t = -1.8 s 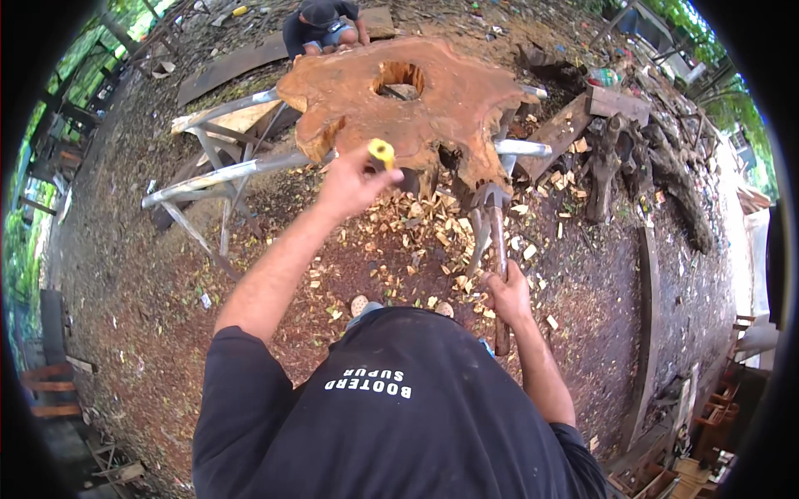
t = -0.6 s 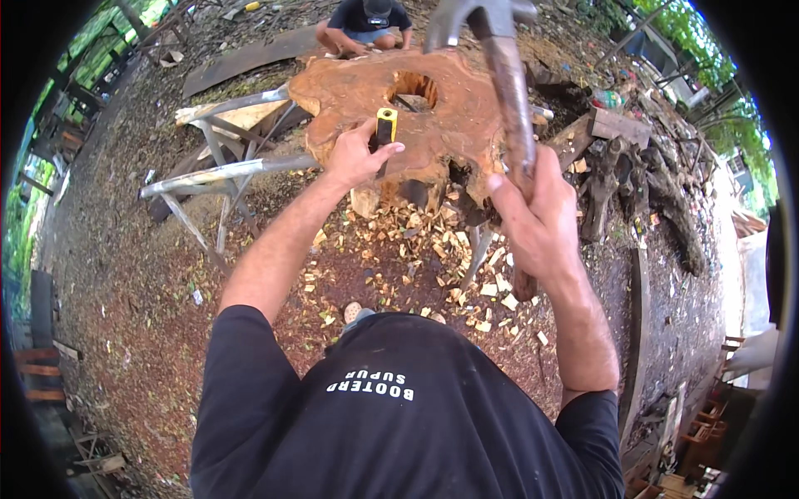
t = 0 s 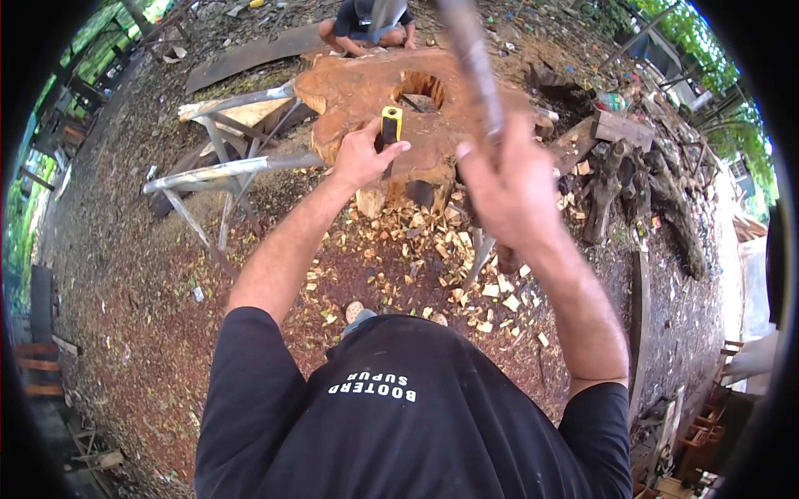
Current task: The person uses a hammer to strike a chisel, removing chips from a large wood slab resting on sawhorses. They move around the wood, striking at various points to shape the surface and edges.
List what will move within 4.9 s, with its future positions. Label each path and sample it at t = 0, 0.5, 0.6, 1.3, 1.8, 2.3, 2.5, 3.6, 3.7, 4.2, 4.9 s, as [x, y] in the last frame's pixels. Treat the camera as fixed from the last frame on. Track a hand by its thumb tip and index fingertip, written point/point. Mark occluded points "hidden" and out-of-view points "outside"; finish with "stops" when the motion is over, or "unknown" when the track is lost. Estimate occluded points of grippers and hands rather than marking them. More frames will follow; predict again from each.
yellow and black handled chisel: [388, 140] [387, 139] [394, 138] [391, 134] [435, 232] [400, 136] [405, 134] stops
claw hammer with wooden handle: [487, 106] [504, 86] [441, 156] [457, 137] [537, 124] [558, 155] [558, 151] [464, 145] [484, 129] [472, 143] [510, 105]
left hand: [408, 142]/[388, 127] [411, 140]/[390, 125] [413, 139]/[391, 125] [412, 134]/[389, 121] [442, 233]/[447, 216] [419, 136]/[400, 123] [421, 136]/[403, 124] [430, 133]/[408, 120] [431, 134]/[410, 120] [430, 135]/[413, 117] [425, 136]/[408, 121]
right hand: [463, 153]/[487, 145] [470, 125]/[495, 124] [454, 158]/[477, 152] [455, 153]/[476, 142] [514, 141]/[527, 144] [539, 172]/[544, 178] [539, 169]/[546, 175] [470, 159]/[488, 147] [480, 138]/[496, 131] [468, 157]/[488, 151] [490, 113]/[511, 111]

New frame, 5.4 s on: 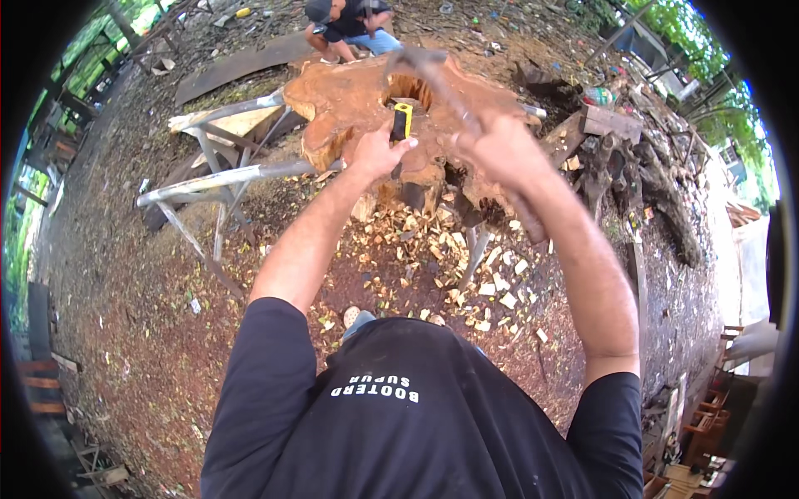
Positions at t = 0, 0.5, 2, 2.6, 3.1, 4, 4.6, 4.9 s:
yellow and black handled chisel: [398, 137] [396, 138] [400, 144] [399, 148] [400, 150] [417, 188] [377, 165] [388, 182]
claw hammer with wooden handle: [472, 125] [455, 149] [439, 162] [442, 167] [435, 167] [464, 197] [486, 259] [483, 274]
left hand: [417, 139]/[397, 125] [417, 140]/[397, 125] [414, 148]/[397, 134] [415, 155]/[398, 137] [417, 157]/[401, 148] [422, 200]/[419, 185] [396, 172]/[380, 164] [410, 190]/[401, 180]
right hand: [462, 129]/[477, 123] [452, 157]/[473, 148] [444, 164]/[467, 154] [447, 179]/[463, 167] [443, 186]/[461, 175] [455, 208]/[470, 203] [478, 272]/[484, 272] [476, 287]/[480, 289]

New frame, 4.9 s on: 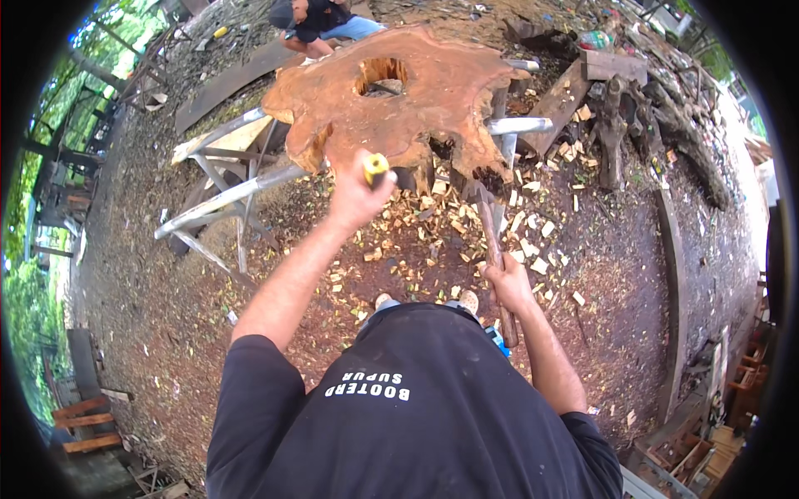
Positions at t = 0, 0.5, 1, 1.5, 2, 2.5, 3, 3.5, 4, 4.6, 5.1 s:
yellow and black handled chisel: [372, 172] [420, 252] [402, 262] [374, 277] [350, 277] [329, 266] [329, 252] [331, 248] [324, 243] [333, 250] [350, 226]
claw hammer with wooden handle: [493, 249] [496, 276] [455, 328] [422, 368] [377, 374] [323, 352] [309, 341] [281, 314] [267, 297] [307, 272] [323, 262]
left hand: [396, 176]/[386, 167] [432, 268]/[442, 250] [405, 290]/[423, 277] [371, 278]/[387, 279] [349, 277]/[361, 284] [330, 265]/[336, 276] [329, 251]/[339, 258] [337, 263]/[340, 253] [335, 260]/[332, 247] [337, 260]/[337, 251] [354, 245]/[356, 234]
right hand: [486, 264]/[492, 265] [489, 296]/[494, 299] [442, 329]/[445, 336] [413, 365]/[412, 369] [369, 368]/[367, 372] [315, 343]/[316, 347] [290, 328]/[295, 334] [284, 294]/[284, 300] [282, 280]/[283, 288] [301, 265]/[302, 271] [314, 260]/[315, 266]

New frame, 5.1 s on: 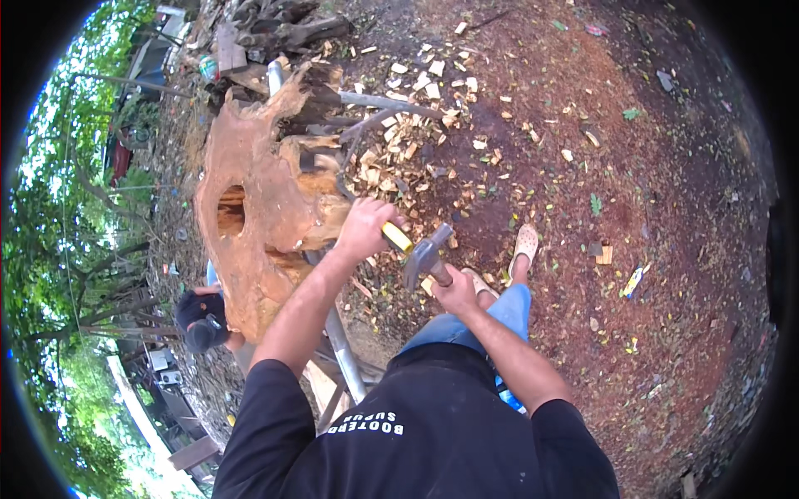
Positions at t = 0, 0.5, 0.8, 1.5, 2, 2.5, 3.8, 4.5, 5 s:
yellow and black handled chisel: [382, 227] [410, 231] [409, 228] [407, 218] [406, 220] [400, 223] [406, 196] [402, 205] [400, 210]
claw hammer with wooden handle: [438, 269] [477, 286] [503, 292] [450, 264] [451, 269] [453, 266] [567, 244] [455, 249] [460, 250]
left hand: [407, 222]/[391, 219] [435, 220]/[414, 223] [431, 216]/[413, 218] [431, 202]/[410, 210] [427, 202]/[408, 209] [419, 210]/[402, 215] [419, 192]/[411, 183] [421, 191]/[405, 194] [418, 200]/[403, 202]
right hand: [436, 282]/[444, 280] [461, 292]/[460, 280] [472, 287]/[477, 280] [448, 278]/[457, 277] [440, 281]/[449, 281] [440, 284]/[443, 284] [526, 234]/[532, 234] [443, 263]/[447, 262] [448, 263]/[451, 263]

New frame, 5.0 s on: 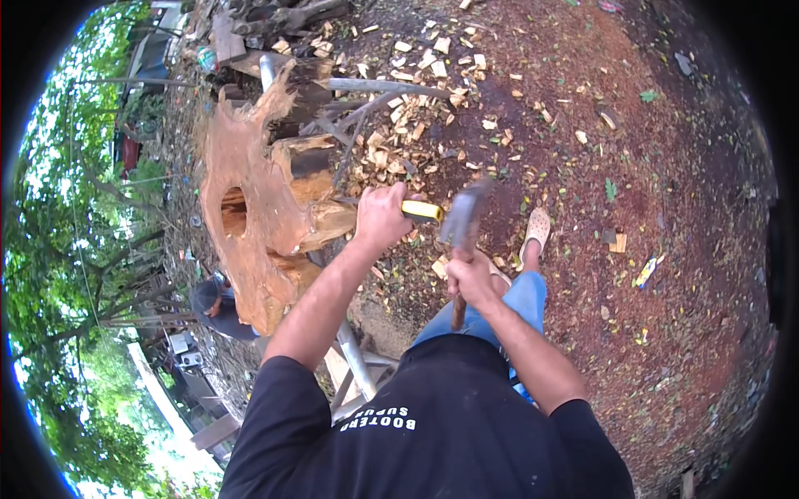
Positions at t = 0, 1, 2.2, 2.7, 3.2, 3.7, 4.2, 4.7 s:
yellow and black handled chisel: [398, 208] [393, 222] [403, 184] [396, 186] [400, 203] [395, 214] [389, 222] [385, 231]
claw hammer with wooden handle: [461, 249] [436, 270] [550, 227] [501, 220] [443, 254] [447, 260] [460, 284] [428, 277]
left hand: [417, 198]/[401, 200] [403, 219]/[399, 212] [416, 185]/[409, 169] [409, 186]/[402, 174] [416, 197]/[402, 194] [418, 204]/[398, 205] [417, 209]/[399, 211] [404, 222]/[392, 222]
right hand: [448, 263]/[450, 263] [417, 282]/[422, 281] [517, 225]/[524, 221] [464, 227]/[468, 225] [435, 268]/[441, 263] [432, 279]/[438, 278] [425, 285]/[430, 286] [413, 290]/[418, 293]

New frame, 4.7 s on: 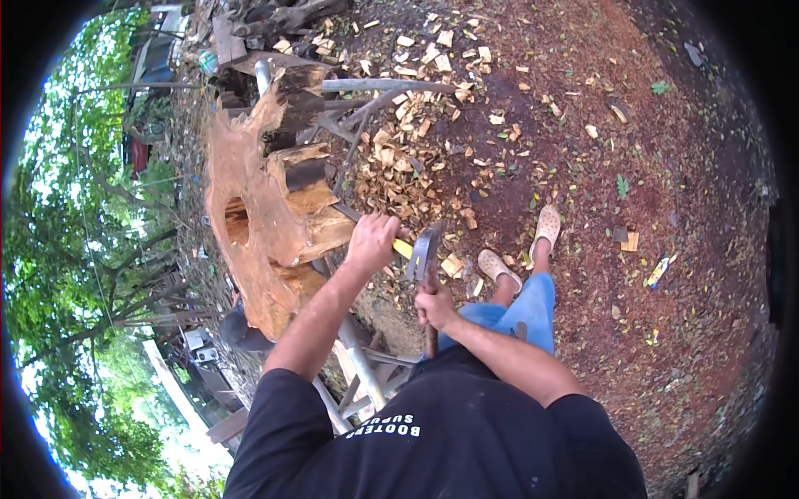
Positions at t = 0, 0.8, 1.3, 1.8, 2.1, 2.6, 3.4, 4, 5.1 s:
yellow and black handled chisel: [385, 238] [345, 150] [396, 205] [392, 197] [387, 191] [386, 197] [388, 217] [389, 222] [382, 229]
claw hammer with wooden handle: [429, 282] [472, 264] [492, 270] [501, 264] [500, 265] [462, 227] [460, 254] [432, 271] [440, 299]
left hand: [403, 228]/[391, 229] [358, 147]/[351, 138] [406, 203]/[399, 191] [402, 196]/[399, 178] [397, 190]/[394, 173] [396, 191]/[388, 182] [404, 204]/[389, 204] [408, 203]/[390, 211] [398, 219]/[386, 221]
right hand: [414, 296]/[419, 298] [458, 270]/[461, 275] [478, 274]/[483, 272] [482, 271]/[488, 267] [482, 272]/[488, 268] [451, 241]/[458, 243] [446, 271]/[454, 270] [424, 285]/[427, 284] [414, 293]/[418, 289]

